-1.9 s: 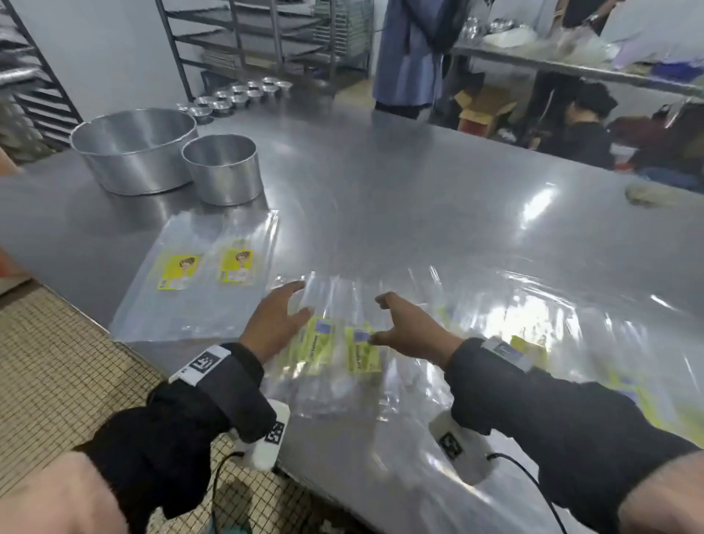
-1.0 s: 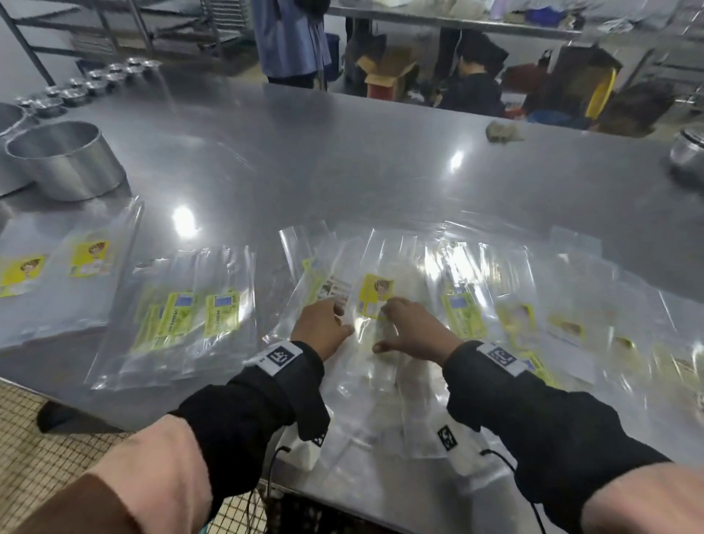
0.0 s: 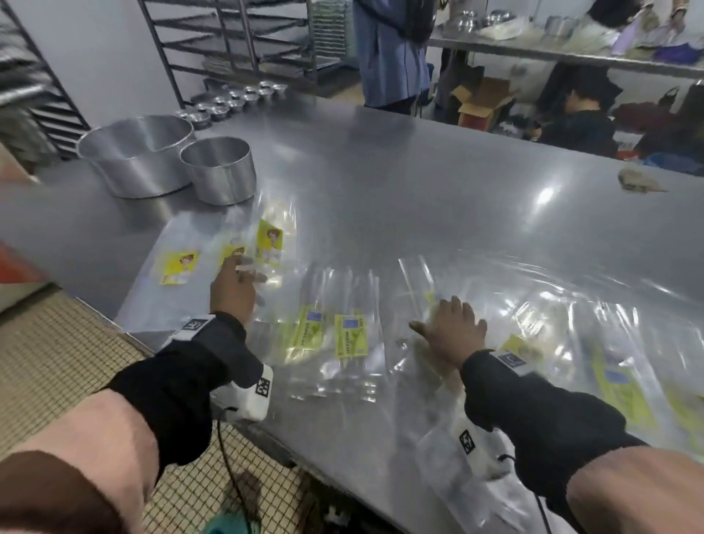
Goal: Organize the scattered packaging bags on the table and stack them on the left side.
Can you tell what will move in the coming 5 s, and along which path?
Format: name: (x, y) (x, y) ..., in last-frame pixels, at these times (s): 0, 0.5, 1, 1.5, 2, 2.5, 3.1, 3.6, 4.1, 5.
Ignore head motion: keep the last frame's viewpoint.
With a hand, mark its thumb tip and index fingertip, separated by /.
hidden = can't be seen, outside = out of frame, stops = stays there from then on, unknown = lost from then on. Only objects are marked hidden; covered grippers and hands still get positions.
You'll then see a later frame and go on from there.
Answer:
clear bag with yellow portrait label: (268, 253) (208, 268) stops
clear bag with green label: (623, 394) (623, 394) (623, 394) (623, 394) (622, 392) (603, 369) (571, 369) (572, 376) (551, 368) (463, 330)
clear bag with green label: outside outside outside outside outside outside outside outside (674, 506) (592, 371)
pair of clear bags with yellow labels: (519, 355) (519, 355) (519, 355) (528, 376) (526, 363) (520, 369) stops
left hand: (248, 279)/(257, 264) (194, 279)/(181, 267) (271, 265)/(264, 248) (510, 357)/(512, 347) (558, 393)/(545, 379) (585, 371)/(575, 372) (551, 366)/(552, 345) (553, 373)/(555, 353) (534, 370)/(531, 346) (454, 334)/(449, 306)
right hand: (413, 321)/(441, 305) (405, 316)/(433, 305) (425, 316)/(448, 290) (581, 393)/(612, 372) (631, 396)/(647, 378) (614, 361)/(624, 349) (699, 510)/outside (703, 450)/outside (658, 478)/(683, 459) (600, 332)/(593, 317)

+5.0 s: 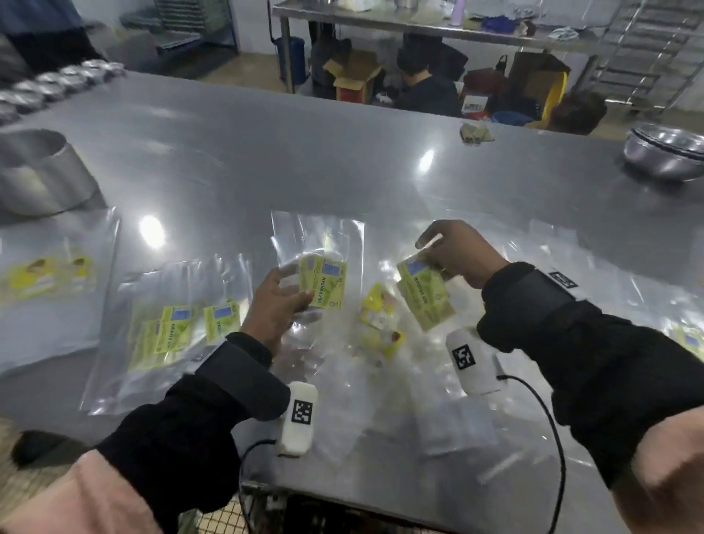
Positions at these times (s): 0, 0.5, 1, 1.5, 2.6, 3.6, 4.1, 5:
clear bag with green label: (323, 290) (163, 319) (169, 318) (165, 323) stops
clear bag with green label: (426, 297) (232, 305) (231, 314) stops
pair of clear bags with yellow labels: (381, 322) (381, 322) (381, 322) (381, 322) (364, 335) outside (1, 293) (42, 291)
left hand: (316, 296)/(309, 271) (144, 323)/(134, 316) (181, 316)/(143, 291) (357, 345)/(323, 314) (336, 371)/(319, 356) (19, 305)/(9, 303) (21, 333)/outside (368, 313)/(363, 302)
right hand: (431, 263)/(425, 252) (252, 284)/(264, 274) (284, 291)/(297, 265) (398, 360)/(409, 308) (401, 348)/(418, 309) (271, 295)/(300, 270) (279, 297)/(301, 275) (419, 342)/(444, 301)

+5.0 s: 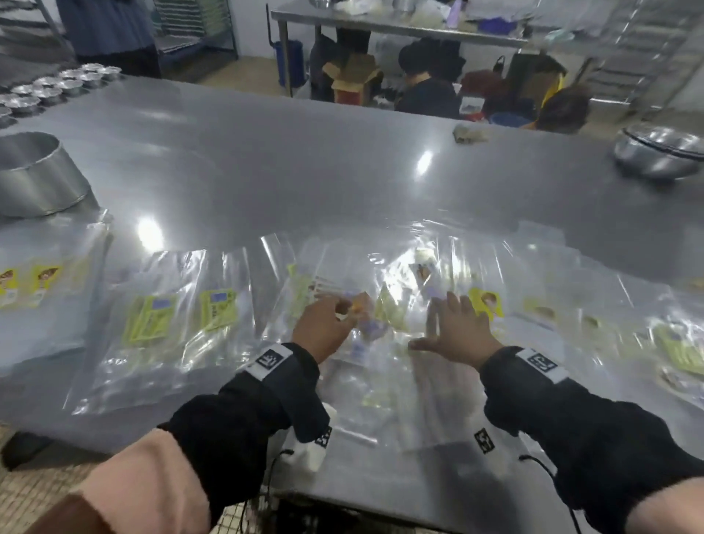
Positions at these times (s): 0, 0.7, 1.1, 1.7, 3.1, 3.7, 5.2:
clear bag with yellow portrait label: (485, 307) (470, 312) (452, 294) (380, 295) (349, 289) stops
clear bags with white bread label: hidden (310, 294) (310, 294) (310, 294) (366, 251) (393, 310) (381, 305)
left hand: (353, 311)/(349, 301) (426, 315)/(425, 320) (450, 292)/(447, 308) (370, 310)/(351, 283) (329, 276)/(335, 243) (371, 313)/(371, 289) (342, 258)/(383, 304)
right hand: (404, 340)/(430, 299) (446, 329)/(463, 305) (438, 310)/(444, 289) (470, 316)/(487, 293) (415, 314)/(425, 287) (455, 318)/(491, 295) (386, 231)/(381, 252)

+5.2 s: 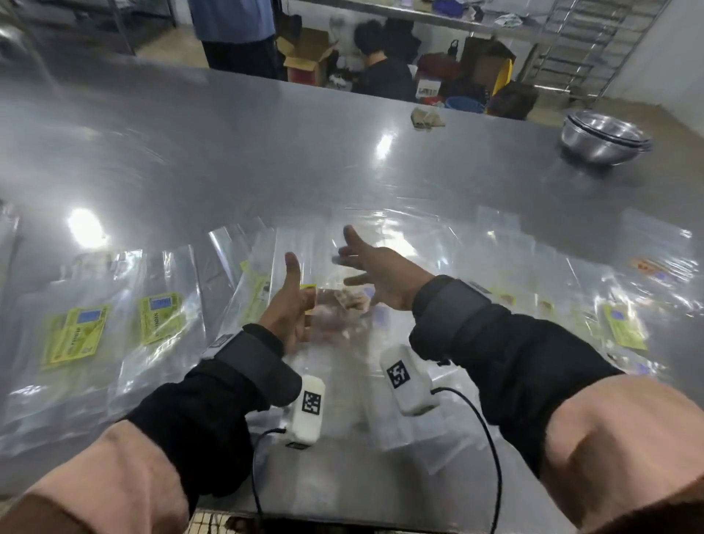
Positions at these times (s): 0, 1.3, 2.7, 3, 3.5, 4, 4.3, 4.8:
clear bags with white bread label: (343, 301) (376, 310) (367, 306) (368, 305) hidden hidden hidden hidden
clear bag with orange label: hidden hidden (394, 315) (453, 248) (384, 314) (396, 312) (396, 305) (404, 280)
left hand: (298, 255)/(345, 301) (349, 314)/(352, 284) (351, 300)/(322, 260) (334, 311)/(337, 274) (361, 306)/(360, 299) (350, 319)/(344, 269) (341, 310)/(357, 285) (351, 279)/(345, 248)
right hand: (344, 225)/(340, 247) (476, 286)/(474, 273) (429, 307)/(432, 301) (494, 242)/(479, 218) (375, 310)/(365, 295) (424, 296)/(437, 274) (456, 316)/(469, 290) (452, 287)/(447, 290)

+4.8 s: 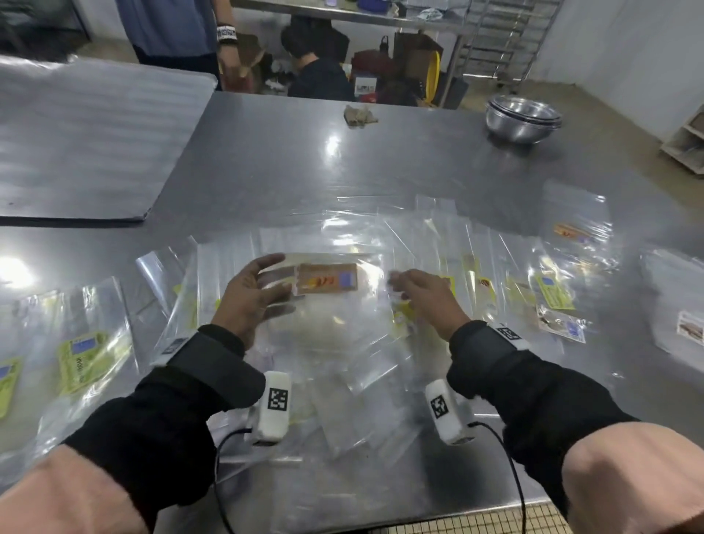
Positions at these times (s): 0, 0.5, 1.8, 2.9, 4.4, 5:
clear bags with white bread label: hidden (344, 288) (394, 270) (320, 353) (265, 262) (315, 302)
clear bag with orange label: (328, 283) (382, 288) (558, 246) stops
left hand: (288, 288)/(280, 256) (312, 283)/(316, 263) (351, 283)/(329, 257) (284, 317)/(289, 328) (180, 290)/(202, 248) (254, 324)/(258, 300)
right hand: (392, 280)/(389, 283) (419, 284)/(425, 240) (527, 234)/(524, 220) (334, 317)/(324, 294) (419, 244)/(412, 247) (405, 240)/(406, 237)

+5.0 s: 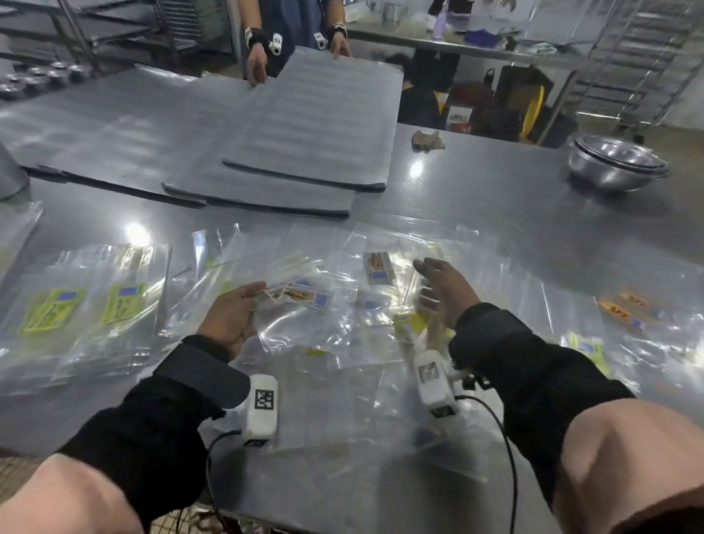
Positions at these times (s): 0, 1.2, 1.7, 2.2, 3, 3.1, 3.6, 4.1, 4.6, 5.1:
clear bags with white bread label: (305, 299) (328, 312) (503, 273) outside outside outside outside stops
clear bag with yellow portrait label: (465, 322) (465, 322) (465, 322) (465, 322) (465, 322) (465, 322) (465, 322) (457, 322) (406, 293) (372, 298)
left hand: (253, 308)/(265, 288) (291, 311)/(294, 303) (476, 288)/(474, 239) outside outside (701, 421)/(674, 381) (502, 367)/(490, 334) (436, 365)/(419, 339) (382, 315)/(384, 314) (362, 322)/(356, 327)
right hand: (414, 263)/(422, 261) (360, 309)/(369, 275) (544, 284)/(524, 287) outside outside outside (552, 394)/(574, 363) (468, 364)/(498, 333) (473, 359)/(501, 323) (448, 348)/(467, 308)

